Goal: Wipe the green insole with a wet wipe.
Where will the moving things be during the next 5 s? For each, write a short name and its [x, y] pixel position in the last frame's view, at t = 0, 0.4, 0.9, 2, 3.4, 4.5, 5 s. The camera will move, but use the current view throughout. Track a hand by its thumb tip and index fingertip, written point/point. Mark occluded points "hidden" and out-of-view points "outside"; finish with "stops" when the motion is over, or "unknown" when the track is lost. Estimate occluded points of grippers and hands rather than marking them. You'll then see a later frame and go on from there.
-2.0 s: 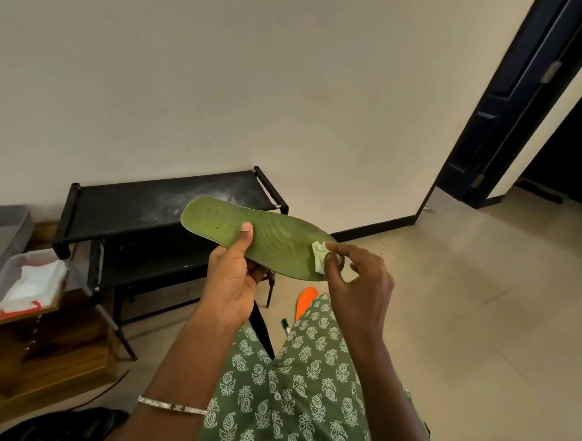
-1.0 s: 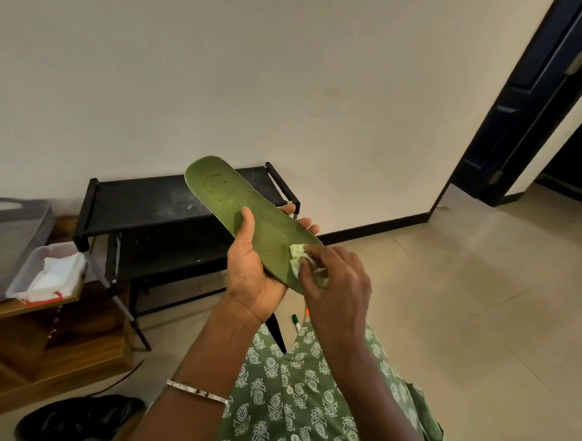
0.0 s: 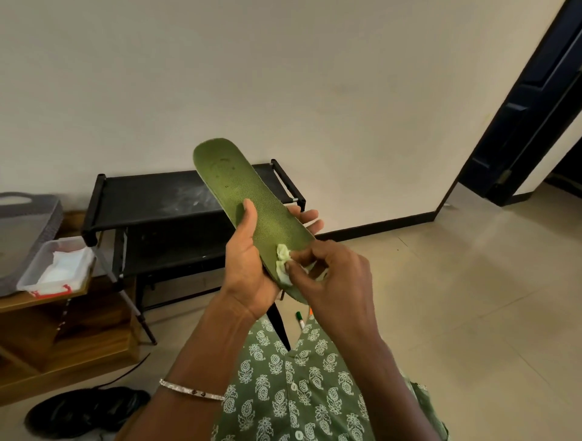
green insole: [256, 218] [259, 216] [245, 211] [242, 207] [244, 213] stops
crumpled wet wipe: [284, 263] [286, 240] [277, 245] [270, 234] [271, 259] [270, 243] [268, 239]
left hand: [250, 202]/[300, 214] [255, 201]/[310, 212] [241, 196]/[297, 206] [237, 190]/[292, 198] [230, 193]/[284, 203] [236, 191]/[295, 199] [234, 191]/[297, 199]
right hand: [288, 263]/[291, 260] [293, 239]/[296, 233] [284, 243]/[287, 239] [280, 232]/[282, 223] [282, 252]/[281, 244] [281, 236]/[281, 227] [278, 233]/[279, 224]

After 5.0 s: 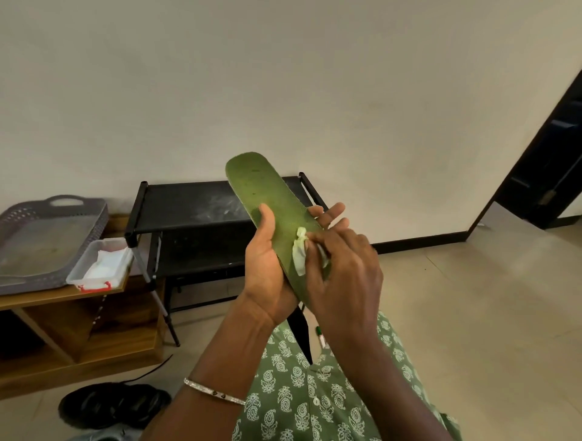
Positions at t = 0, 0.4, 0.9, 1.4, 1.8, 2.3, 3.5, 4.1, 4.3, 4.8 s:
green insole: [279, 225] [276, 225] [277, 225] [289, 243] [290, 244] [299, 249] [292, 243] stops
crumpled wet wipe: [301, 250] [296, 274] [294, 279] [313, 232] [307, 261] [312, 235] [303, 258] [290, 277] [299, 261] [295, 262]
left hand: [271, 203]/[331, 213] [262, 202]/[318, 213] [261, 203]/[315, 211] [268, 205]/[320, 216] [262, 206]/[321, 210] [274, 210]/[332, 216] [261, 207]/[322, 211] [255, 205]/[315, 207] [262, 206]/[317, 208] [260, 207]/[315, 207]
right hand: [310, 245]/[312, 237] [304, 270]/[304, 262] [301, 275]/[300, 268] [311, 255]/[310, 235] [304, 273]/[311, 241] [317, 243]/[316, 227] [305, 273]/[309, 263] [294, 292]/[294, 287] [306, 270]/[305, 272] [301, 273]/[300, 272]

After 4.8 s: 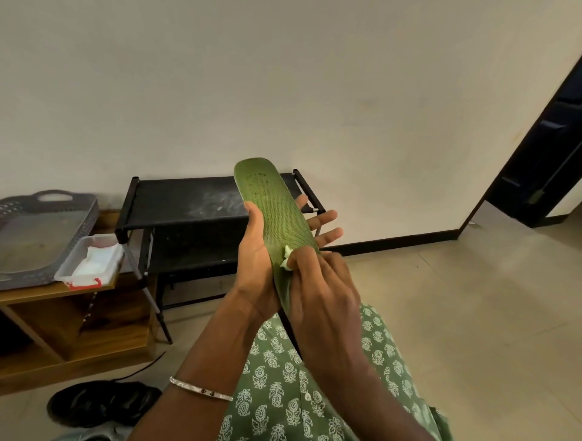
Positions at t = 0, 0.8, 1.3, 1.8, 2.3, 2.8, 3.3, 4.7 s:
green insole: [282, 236] [283, 243] [288, 249] [294, 253] stops
crumpled wet wipe: [287, 257] [289, 244] [295, 232] [298, 236] [294, 229] [292, 261] [293, 262] [291, 268]
left hand: [252, 203]/[308, 203] [258, 202]/[327, 207] [270, 202]/[336, 210] [281, 200]/[341, 214] [277, 206]/[332, 226] [263, 208]/[316, 212] [266, 211]/[318, 218] [264, 212]/[316, 219]
right hand: [293, 269]/[292, 268] [299, 257]/[296, 257] [310, 243]/[305, 242] [308, 249]/[305, 245] [303, 242]/[303, 235] [295, 275]/[294, 263] [298, 275]/[295, 266] [297, 281]/[292, 268]

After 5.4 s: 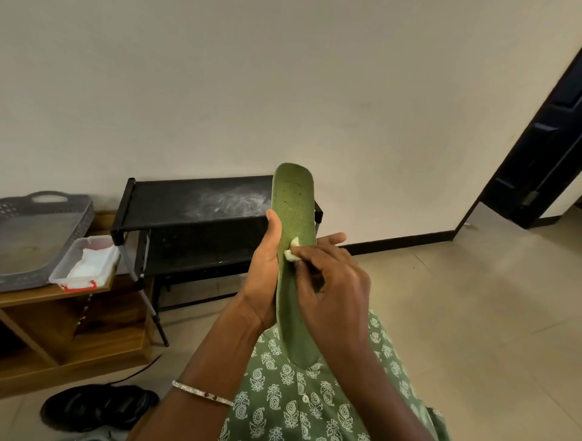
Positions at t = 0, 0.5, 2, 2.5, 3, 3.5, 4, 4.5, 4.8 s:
green insole: [293, 262] [293, 265] [269, 239] [289, 215] [292, 203] [293, 200] [301, 198] [293, 200] [292, 207]
crumpled wet wipe: [293, 250] [291, 246] [293, 277] [310, 260] [312, 247] [321, 252] [329, 242] [334, 241] [322, 265]
left hand: [269, 214]/[328, 236] [278, 211]/[334, 242] [230, 203]/[295, 202] [296, 231]/[312, 236] [299, 228]/[318, 236] [299, 227]/[316, 229] [306, 231]/[322, 229] [300, 229]/[316, 225] [299, 230]/[313, 227]
right hand: [299, 261]/[296, 245] [300, 260]/[297, 243] [301, 287]/[296, 271] [318, 272]/[318, 259] [326, 259]/[320, 249] [335, 259]/[325, 252] [336, 249]/[333, 241] [341, 245]/[338, 240] [329, 271]/[328, 261]

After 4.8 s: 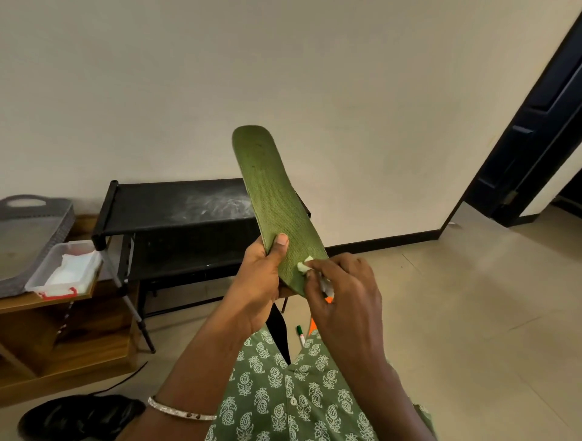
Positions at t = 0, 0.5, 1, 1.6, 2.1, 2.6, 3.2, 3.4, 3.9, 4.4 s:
crumpled wet wipe: [306, 266] [303, 272] [301, 274] [305, 256] [297, 257] [288, 269] [296, 251] [293, 249] [295, 244] [317, 248]
left hand: [284, 233]/[298, 229] [278, 232]/[290, 229] [280, 237]/[291, 232] [286, 237]/[298, 231] [287, 235]/[299, 233] [280, 234]/[292, 232] [282, 232]/[294, 230] [279, 233]/[291, 230] [282, 231]/[293, 228] [276, 229]/[286, 225]
right hand: [313, 273]/[313, 263] [313, 276]/[309, 267] [311, 281]/[305, 272] [320, 260]/[312, 252] [311, 257]/[300, 253] [300, 271]/[287, 263] [311, 256]/[297, 250] [309, 263]/[296, 250] [310, 255]/[298, 242] [327, 259]/[321, 242]

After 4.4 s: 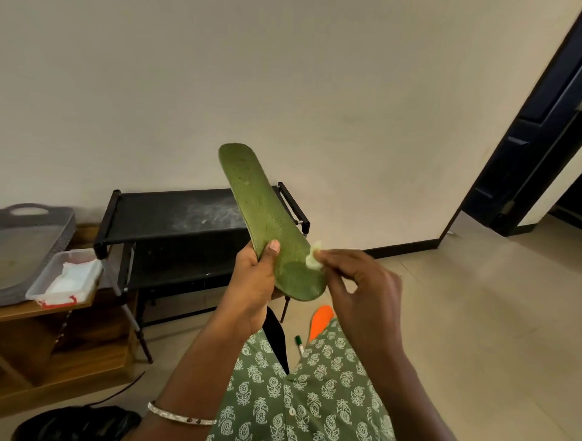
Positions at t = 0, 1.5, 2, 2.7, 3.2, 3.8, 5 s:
green insole: [270, 223] [273, 227] [277, 232] [278, 214] [270, 228] [272, 235] [375, 280]
crumpled wet wipe: [315, 257] [295, 276] [303, 283] [305, 272] [287, 287] [293, 282] [372, 251]
left hand: [275, 239]/[285, 234] [280, 242]/[290, 237] [282, 245]/[291, 239] [285, 243]/[294, 234] [276, 249]/[283, 241] [277, 248]/[284, 243] [372, 280]/[379, 279]
right hand: [325, 269]/[319, 252] [315, 280]/[301, 275] [322, 290]/[307, 281] [328, 278]/[308, 266] [304, 295]/[293, 285] [302, 297]/[299, 282] [378, 254]/[376, 248]

